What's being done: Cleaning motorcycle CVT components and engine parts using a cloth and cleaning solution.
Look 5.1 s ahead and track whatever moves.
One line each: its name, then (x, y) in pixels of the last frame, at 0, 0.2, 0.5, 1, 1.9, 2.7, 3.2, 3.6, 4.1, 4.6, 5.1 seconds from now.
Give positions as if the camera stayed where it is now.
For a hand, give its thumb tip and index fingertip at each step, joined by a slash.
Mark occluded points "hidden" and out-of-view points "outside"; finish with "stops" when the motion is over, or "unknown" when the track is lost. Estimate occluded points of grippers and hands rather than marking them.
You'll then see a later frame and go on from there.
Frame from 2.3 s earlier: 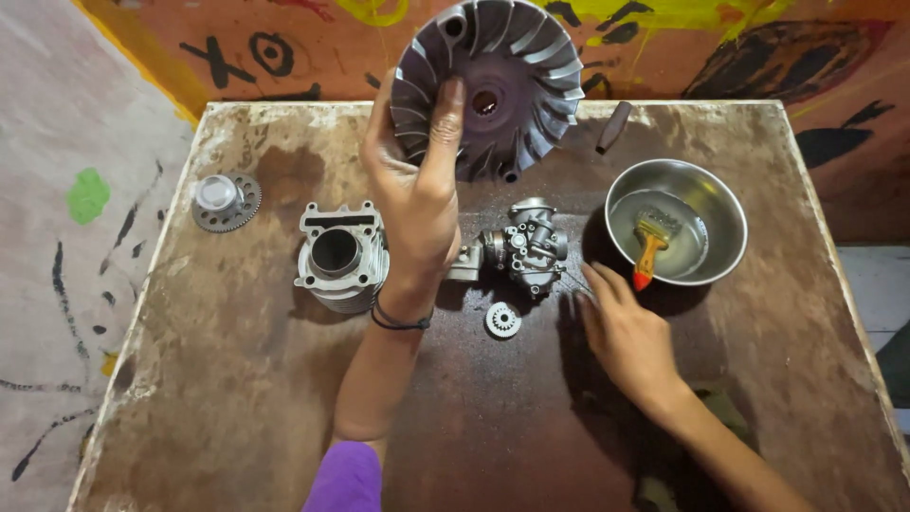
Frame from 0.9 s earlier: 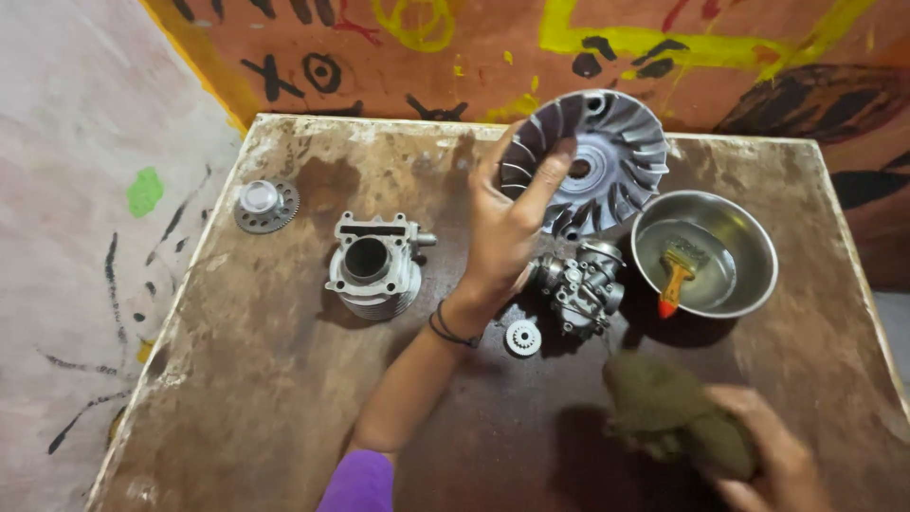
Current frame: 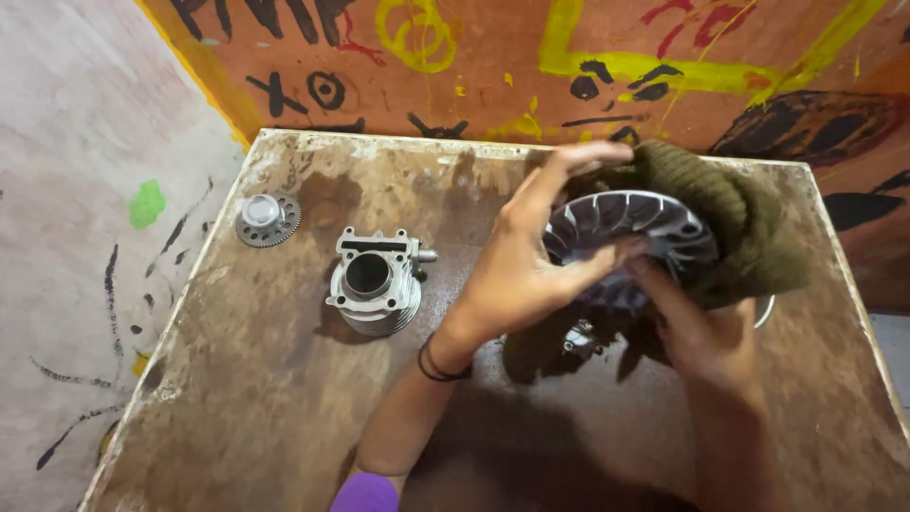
finned metal CVT pulley face: (630, 249) (619, 235) (657, 231) (722, 226) (685, 238) (694, 240) (670, 237) (691, 239) (661, 263) (655, 246) (638, 243)
olive green knitted cloth: (718, 228) (729, 213) (774, 218) (788, 250) (776, 238) (790, 246) (759, 238) (793, 239) (763, 256) (747, 240) (715, 231)
left hand: (650, 246)/(605, 143) (623, 231)/(598, 162) (620, 240)/(595, 192) (597, 267)/(608, 218) (596, 250)/(567, 262) (605, 237)/(609, 234) (586, 226)/(596, 195) (592, 227)/(614, 203) (579, 221)/(604, 192) (593, 218)/(622, 193) (577, 219)/(578, 182)
right hand: (642, 267)/(660, 217) (631, 267)/(653, 203) (649, 254)/(669, 193) (719, 246)/(730, 196) (683, 253)/(719, 184) (690, 256)/(730, 183) (674, 255)/(716, 181) (704, 260)/(743, 189) (672, 278)/(697, 220) (665, 265)/(686, 211) (647, 253)/(665, 191)

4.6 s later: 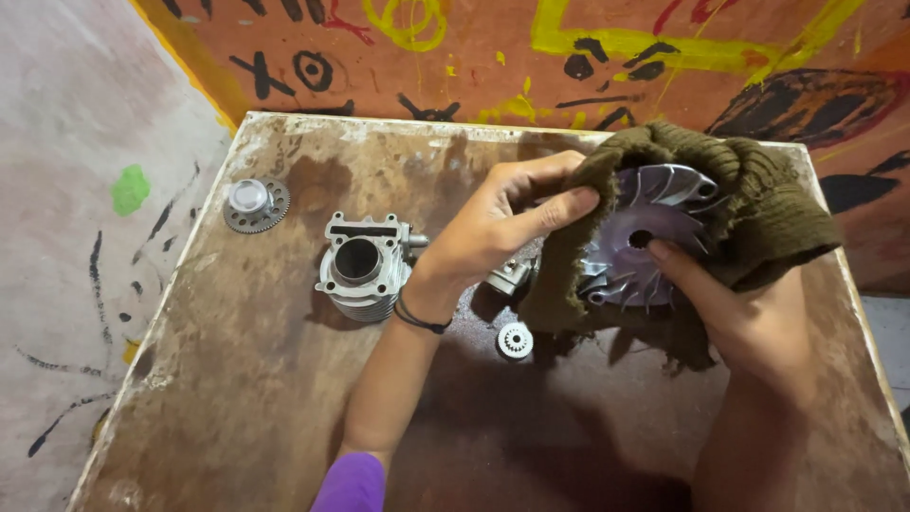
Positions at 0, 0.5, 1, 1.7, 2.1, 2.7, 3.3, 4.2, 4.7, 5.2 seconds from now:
finned metal CVT pulley face: (647, 235) (630, 232) (649, 240) (638, 238) (703, 205) (720, 188) (686, 187) (678, 183) stops
olive green knitted cloth: (739, 228) (707, 218) (736, 228) (729, 214) (785, 226) (809, 226) (773, 225) (743, 237) (733, 237) (729, 238)
left hand: (584, 207)/(614, 180) (569, 207)/(569, 170) (593, 205)/(605, 181) (609, 188)/(629, 155) (612, 212)/(637, 163) (641, 243)/(649, 196) (647, 228)/(644, 172) (627, 233)/(635, 181) (607, 233)/(603, 159) (607, 217)/(563, 172)
right hand: (657, 254)/(679, 198) (639, 242)/(657, 178) (655, 254)/(677, 191) (650, 244)/(680, 184) (711, 222)/(748, 161) (717, 213)/(741, 170) (690, 210)/(728, 174) (668, 218)/(716, 183) (667, 224)/(704, 174) (670, 229)/(697, 183)

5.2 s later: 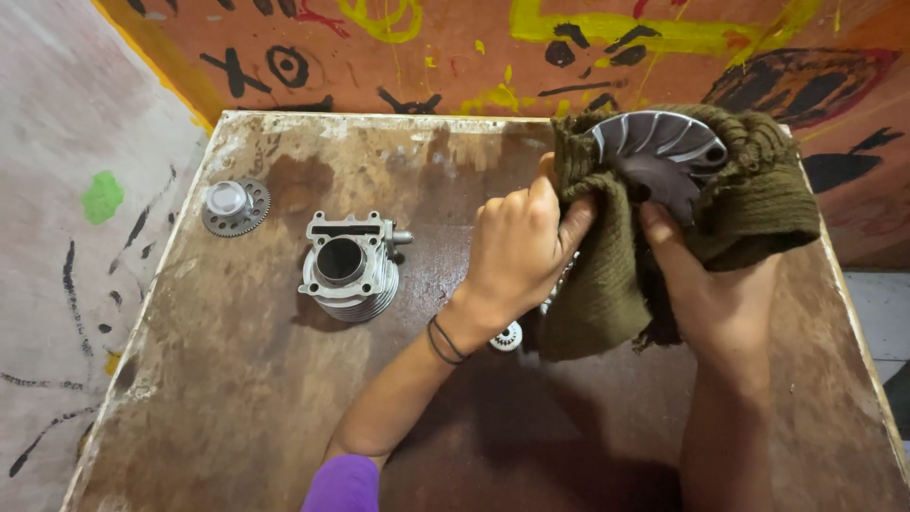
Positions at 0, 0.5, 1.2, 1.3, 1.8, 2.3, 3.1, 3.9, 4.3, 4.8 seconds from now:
finned metal CVT pulley face: (655, 168) (660, 165) (657, 167) (654, 166) (655, 167) (666, 186) (665, 188) (663, 195) (646, 190) (652, 191)
olive green knitted cloth: (711, 220) (718, 223) (710, 228) (708, 225) (703, 237) (729, 244) (730, 239) (718, 259) (698, 268) (710, 261)
left hand: (589, 203)/(544, 159) (604, 223)/(581, 150) (610, 218)/(589, 143) (597, 202)/(559, 145) (610, 210)/(603, 145) (602, 230)/(590, 149) (627, 242)/(616, 162) (627, 255)/(608, 177) (607, 226)/(591, 181) (595, 244)/(596, 164)
right hand: (652, 213)/(678, 165) (653, 212)/(673, 167) (650, 218)/(669, 171) (645, 214)/(659, 169) (643, 239)/(661, 187) (660, 252)/(679, 205) (698, 241)/(693, 213) (677, 275)/(686, 230) (639, 283)/(654, 242) (647, 275)/(658, 241)

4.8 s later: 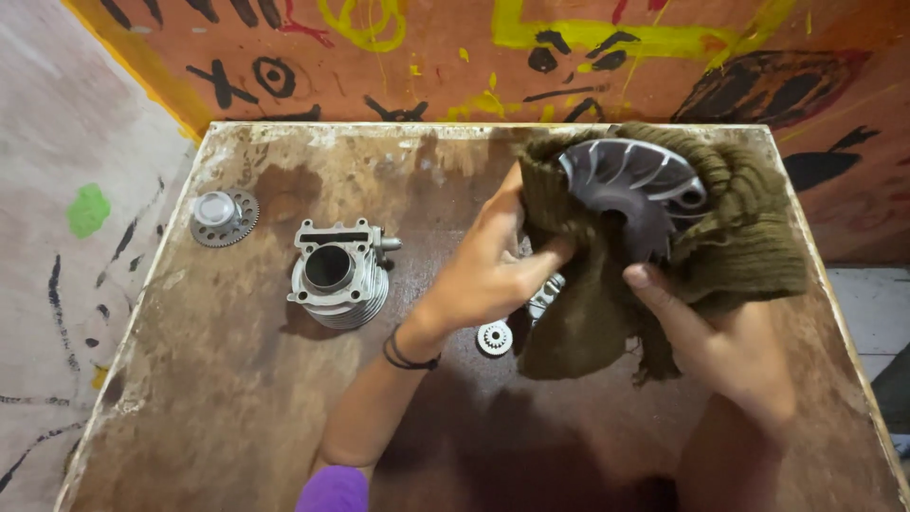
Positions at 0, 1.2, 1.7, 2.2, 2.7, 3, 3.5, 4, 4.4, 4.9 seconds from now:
finned metal CVT pulley face: (631, 196) (640, 187) (616, 217) (673, 244) (592, 130) (639, 148) (782, 67) (581, 179) (545, 167) (461, 127)
olive green knitted cloth: (690, 263) (680, 255) (624, 258) (607, 269) (578, 232) (599, 249) (656, 203) (681, 188) (644, 234) (509, 194)
left hand: (578, 249)/(576, 171) (572, 223)/(572, 170) (575, 254)/(576, 192) (582, 263)/(582, 185) (516, 177)/(447, 116) (534, 233)/(544, 233) (580, 218)/(546, 133) (546, 165)/(559, 105) (523, 149)/(497, 122) (386, 135)/(450, 71)
right hand: (630, 278)/(640, 245) (638, 261)/(646, 214) (691, 230)/(662, 168) (791, 213)/(727, 189) (617, 240)/(631, 194) (683, 191)/(683, 149) (846, 138)/(805, 76) (641, 186)/(701, 143) (683, 185)/(664, 142) (485, 284)/(459, 202)

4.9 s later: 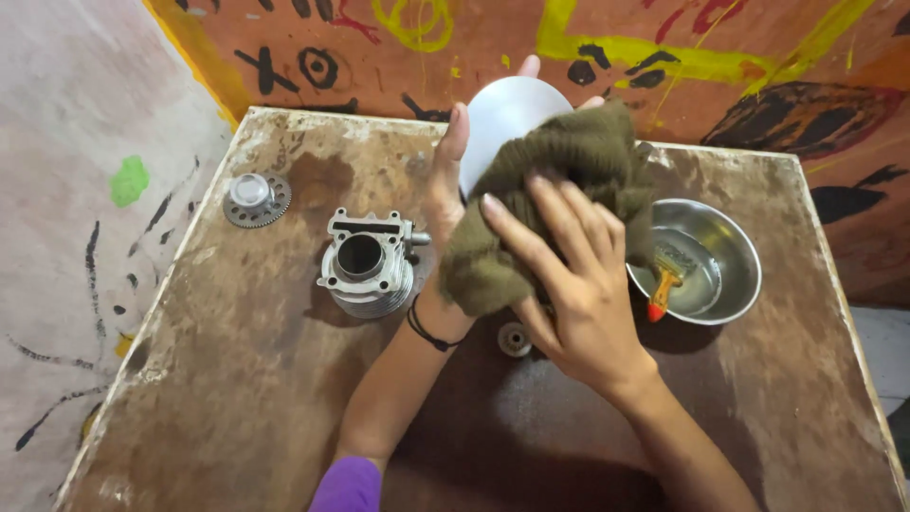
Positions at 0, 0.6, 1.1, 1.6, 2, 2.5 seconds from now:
finned metal CVT pulley face: (518, 131) (557, 166) (589, 180) (582, 177) (590, 182) (574, 180)
olive green knitted cloth: (555, 199) (599, 202) (631, 235) (592, 276) (618, 246) (567, 304)
left hand: (450, 132)/(509, 77) (484, 137)/(594, 117) (518, 153)/(591, 134) (483, 166)/(566, 132) (505, 162)/(602, 139) (476, 153)/(592, 121)
right hand: (521, 286)/(506, 203) (575, 276)/(570, 218) (627, 271)/(648, 221) (596, 279)/(641, 277) (644, 258)/(651, 196) (581, 317)/(575, 243)

